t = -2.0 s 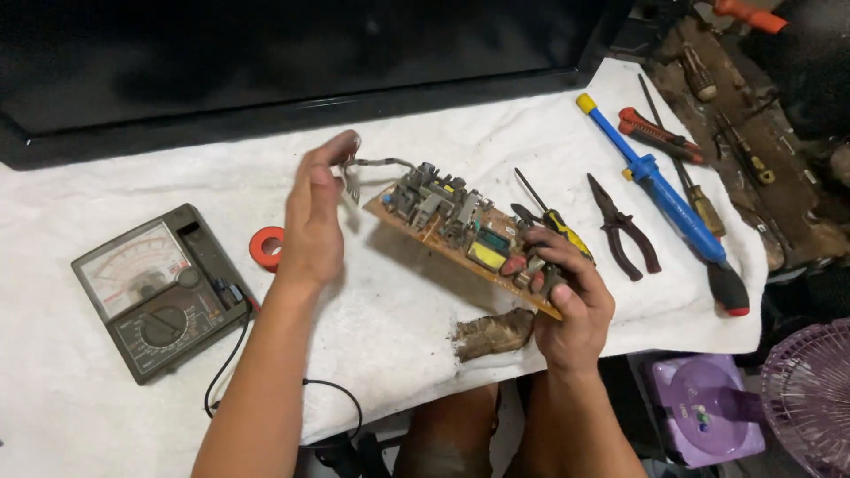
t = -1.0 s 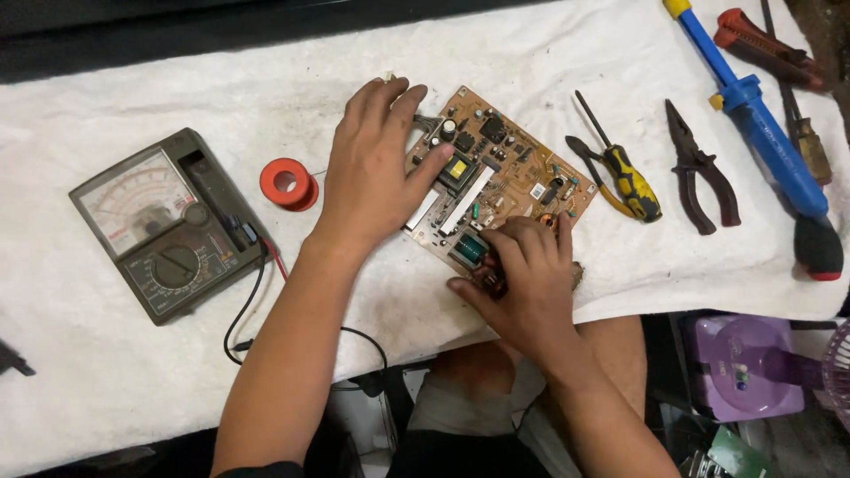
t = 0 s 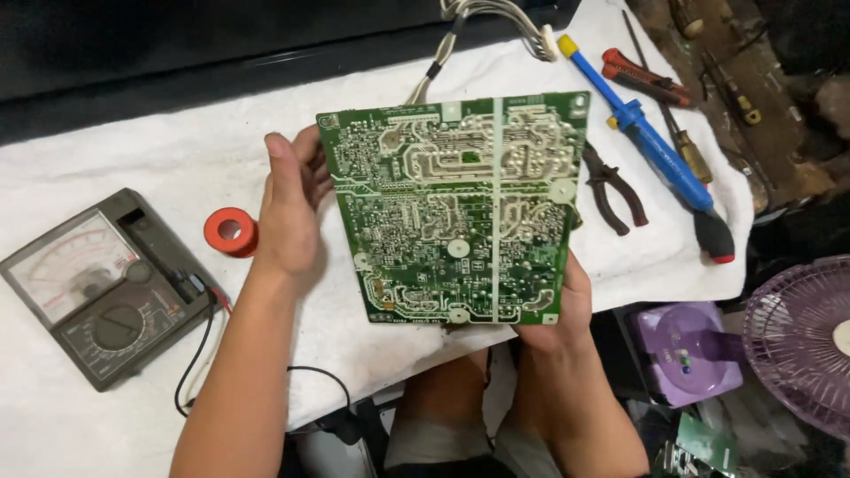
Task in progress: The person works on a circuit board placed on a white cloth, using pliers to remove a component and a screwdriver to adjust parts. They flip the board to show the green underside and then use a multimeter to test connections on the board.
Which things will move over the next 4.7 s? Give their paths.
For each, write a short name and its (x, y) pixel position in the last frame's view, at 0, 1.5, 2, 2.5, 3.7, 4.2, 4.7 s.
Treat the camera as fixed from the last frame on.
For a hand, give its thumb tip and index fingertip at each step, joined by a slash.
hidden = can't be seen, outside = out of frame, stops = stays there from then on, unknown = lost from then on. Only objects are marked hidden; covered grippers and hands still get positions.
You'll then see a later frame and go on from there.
circuit board with attached cable: (456, 210) (417, 215) (414, 217) stops
left hand: (269, 150)/(336, 121) (267, 152)/(310, 137) (273, 149)/(282, 134) stops
right hand: (575, 234)/(538, 223) (512, 234)/(479, 228) (503, 240)/(471, 236) (496, 241)/(465, 238) (488, 246)/(458, 243) (484, 248)/(454, 246) (480, 250)/(450, 248)

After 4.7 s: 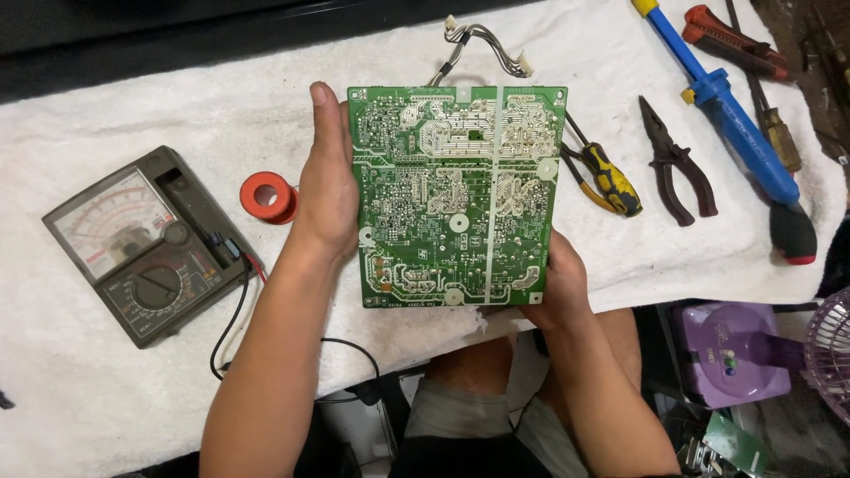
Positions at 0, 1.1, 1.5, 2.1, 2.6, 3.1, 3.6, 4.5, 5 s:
circuit board with attached cable: (457, 195) (451, 196) (448, 197) (459, 194) (536, 145) (431, 151) stops
red multimeter probe: hidden hidden hidden hidden hidden hidden hidden (294, 461) outside
black multimeter probe: hidden hidden hidden hidden hidden hidden hidden (582, 176) (589, 105)
left hand: (314, 95)/(322, 87) (316, 93)/(321, 89) (316, 95)/(319, 91) (316, 103)/(331, 91) (215, 86)/(303, 50) (173, 76)/(222, 40) (16, 240)/(228, 237) (297, 454)/(300, 442) outside
right hand: (522, 229)/(490, 225) (521, 230)/(491, 230) (518, 228)/(490, 228) (524, 223)/(495, 219) (642, 196)/(615, 169) (471, 212)/(470, 170) (381, 393)/(374, 352) (563, 220)/(536, 193) (609, 109)/(595, 73)

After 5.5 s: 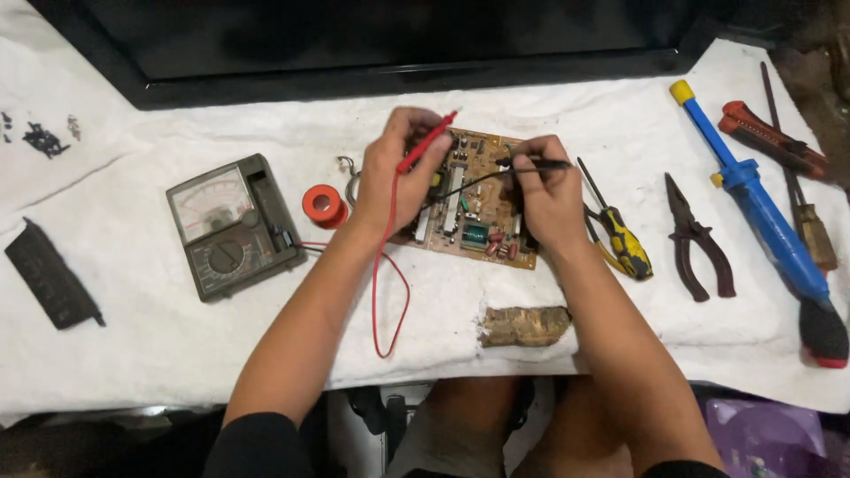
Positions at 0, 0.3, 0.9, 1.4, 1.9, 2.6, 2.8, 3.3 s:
red multimeter probe: (426, 141) (437, 172) (440, 184) stops
black multimeter probe: (542, 165) (517, 160) (512, 174) (508, 174) (513, 174) (501, 176) (505, 174) (509, 175)
left hand: (450, 147)/(438, 126) (458, 175)/(458, 166) (459, 189)/(454, 186) stops
right hand: (516, 158)/(509, 154) (505, 158)/(499, 162) (493, 172)/(490, 173) (491, 177)/(485, 176) (500, 170)/(494, 171) (486, 173)/(482, 172) (492, 170)/(487, 171) (498, 171)/(494, 173)

